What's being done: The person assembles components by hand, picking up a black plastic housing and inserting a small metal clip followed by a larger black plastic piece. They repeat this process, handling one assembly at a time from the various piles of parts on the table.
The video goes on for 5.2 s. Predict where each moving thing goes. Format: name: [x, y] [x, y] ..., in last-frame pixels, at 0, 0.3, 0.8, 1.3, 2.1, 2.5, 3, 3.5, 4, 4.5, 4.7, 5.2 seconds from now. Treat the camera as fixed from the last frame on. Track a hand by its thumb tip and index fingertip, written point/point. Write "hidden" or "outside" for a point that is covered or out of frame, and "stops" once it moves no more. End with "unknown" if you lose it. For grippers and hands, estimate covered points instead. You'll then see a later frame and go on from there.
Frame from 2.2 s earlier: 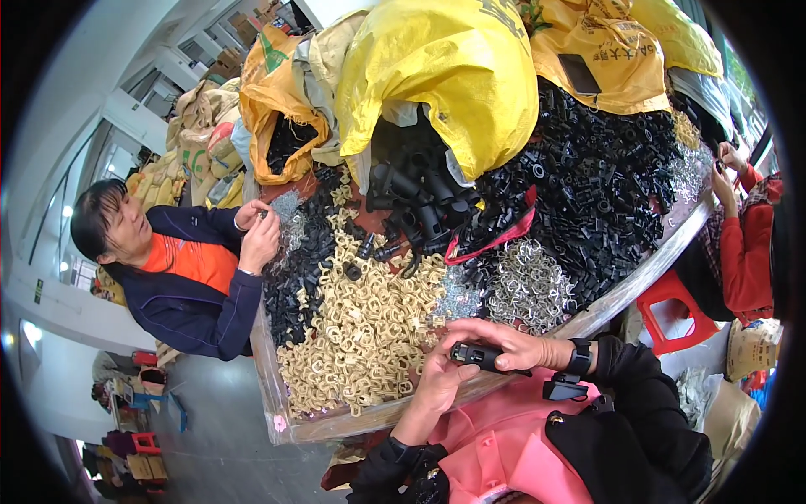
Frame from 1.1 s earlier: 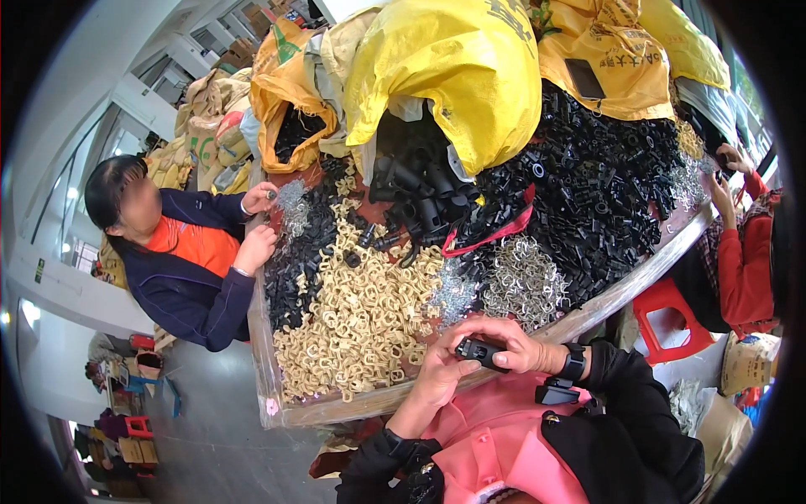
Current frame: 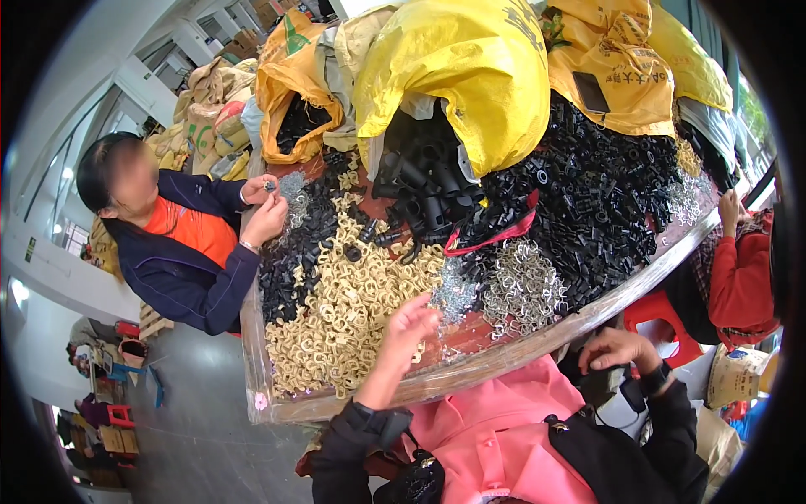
small black plastic inner body: hidden [396, 238] [372, 227] [370, 338] [436, 348] [444, 337] [445, 338] [443, 341] [452, 347] [445, 338] [446, 336] [450, 342]
left hand: [435, 318]/[430, 296] [396, 257]/[389, 241] [378, 246]/[373, 234] [376, 343]/[378, 330] [422, 356]/[436, 341] [432, 346]/[448, 333] [433, 345]/[448, 334] [435, 350]/[442, 339] [448, 355]/[455, 345] [441, 347]/[448, 340] stops
right hand: [593, 368]/[581, 366] [590, 387]/[591, 365] [537, 375]/[522, 354] [438, 336]/[438, 331] [447, 341]/[442, 333] [456, 336]/[449, 326] [456, 338]/[455, 342] [456, 352]/[456, 346] [460, 357]/[458, 352] [498, 316]/[498, 311] [518, 298]/[520, 296] [519, 295]/[522, 297]

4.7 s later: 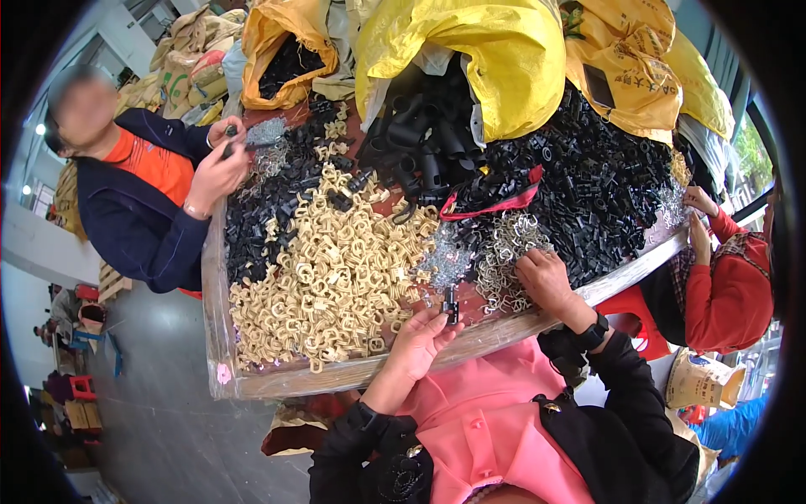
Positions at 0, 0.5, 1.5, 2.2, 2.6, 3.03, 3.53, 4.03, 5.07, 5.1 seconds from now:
small black plastic inner body: [450, 306] [454, 313] [455, 311] [459, 309] [462, 310] [453, 312] [403, 325] [376, 327] [427, 325] [428, 324]
small metal clip: hidden [526, 262] [458, 310] hidden hidden hidden [405, 330] [378, 332] hidden hidden
left hand: [440, 317]/[447, 310] [442, 323]/[450, 317] [443, 324]/[456, 304] [448, 323]/[459, 306] [451, 323]/[461, 307] [446, 325]/[453, 314] [399, 343]/[404, 328] [376, 343]/[374, 329] [420, 338]/[427, 326] [420, 338]/[428, 327]
right hand: [523, 271]/[525, 270] [527, 268]/[529, 270] [474, 312]/[476, 315] [472, 319]/[478, 317] [474, 319]/[479, 316] [467, 327]/[469, 322] [424, 319]/[423, 312] [400, 318]/[393, 308] [438, 331]/[443, 326] [444, 323]/[448, 318]

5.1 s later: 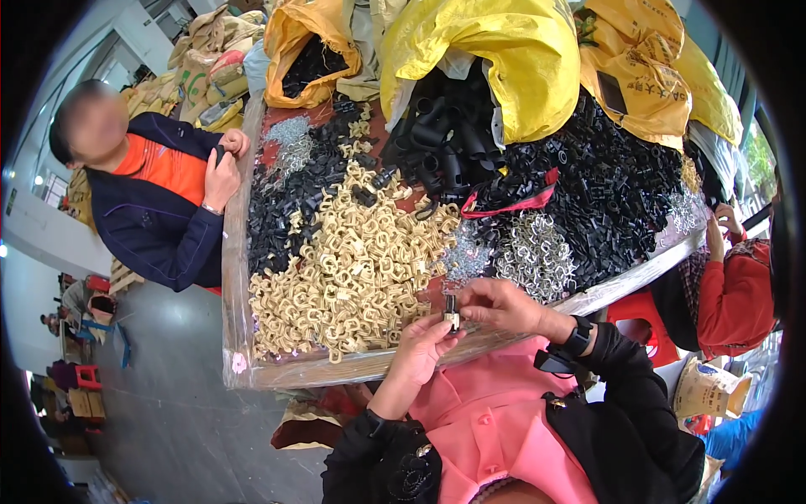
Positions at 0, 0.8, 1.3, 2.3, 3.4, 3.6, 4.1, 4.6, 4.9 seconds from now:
small black plastic inner body: [451, 310] [456, 300] [461, 298] [470, 292] [446, 292] [439, 301] [470, 311] [472, 329] [473, 323]
beige plastic ring: [452, 321] [459, 311] [462, 308] [468, 305] [438, 302] [432, 312] [456, 313] [463, 329] [465, 323]
small black plastic cap: hidden [491, 280] [474, 303] [475, 309] hidden hidden hidden hidden hidden
black tubular plastic housing: hidden hidden hidden hidden [440, 159] [457, 168] [512, 311] [496, 329] [495, 323]
left hand: [442, 323]/[450, 314] [450, 313]/[455, 303] [458, 313]/[463, 298] [463, 309]/[467, 297] [436, 302]/[443, 292] [432, 310]/[437, 299] [455, 316]/[459, 300] [466, 329]/[467, 313] [469, 322]/[469, 307]
right hand: [467, 309]/[471, 304] [496, 277]/[487, 272] [483, 303]/[471, 294] [483, 311]/[479, 298] [444, 172]/[451, 150] [464, 181]/[468, 155] [513, 276]/[489, 282] [485, 301]/[466, 306] [486, 288]/[468, 300]

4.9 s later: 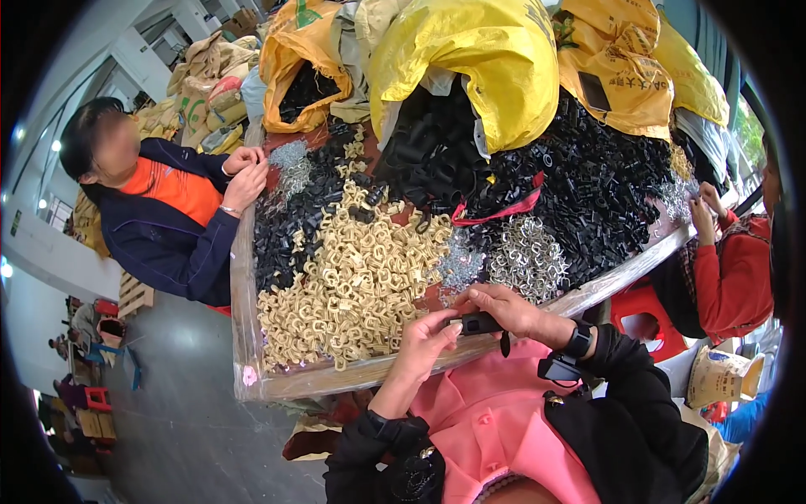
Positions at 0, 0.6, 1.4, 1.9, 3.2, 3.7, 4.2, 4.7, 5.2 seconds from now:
black tubular plastic housing: [484, 324] [496, 306] [523, 300] [524, 303] [589, 345] hidden hidden hidden hidden
small black plastic inner body: hidden hidden hidden hidden hidden [439, 210] [394, 314] [384, 338] [404, 334]
left hand: [458, 324]/[458, 311] [474, 306]/[472, 291] [514, 314]/[502, 282] [512, 317]/[499, 281] [447, 220]/[440, 202] [437, 220]/[431, 209] [381, 320]/[392, 303] [367, 340]/[389, 331] [422, 332]/[420, 324]
right hand: [471, 291]/[458, 304] [519, 305]/[469, 290] [543, 302]/[503, 284] [546, 306]/[509, 285] [586, 356]/[586, 339] [572, 329]/[556, 311] [442, 318]/[434, 307] [430, 317]/[430, 310] [459, 308]/[460, 308]

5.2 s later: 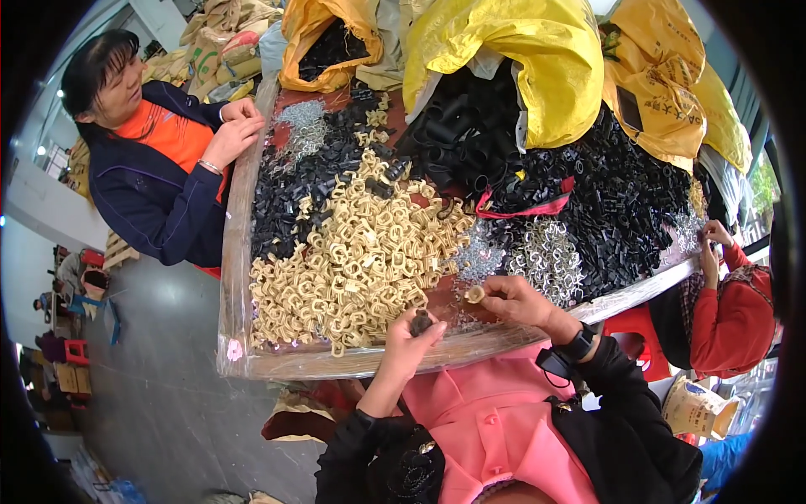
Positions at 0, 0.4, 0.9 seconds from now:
small black plastic inner body: [421, 324] [473, 304] [460, 291]
left hand: [441, 325]/[439, 316] [466, 310]/[471, 295] [480, 295]/[474, 293]
right hand: [483, 304]/[483, 304] [537, 290]/[538, 285] [506, 302]/[505, 292]

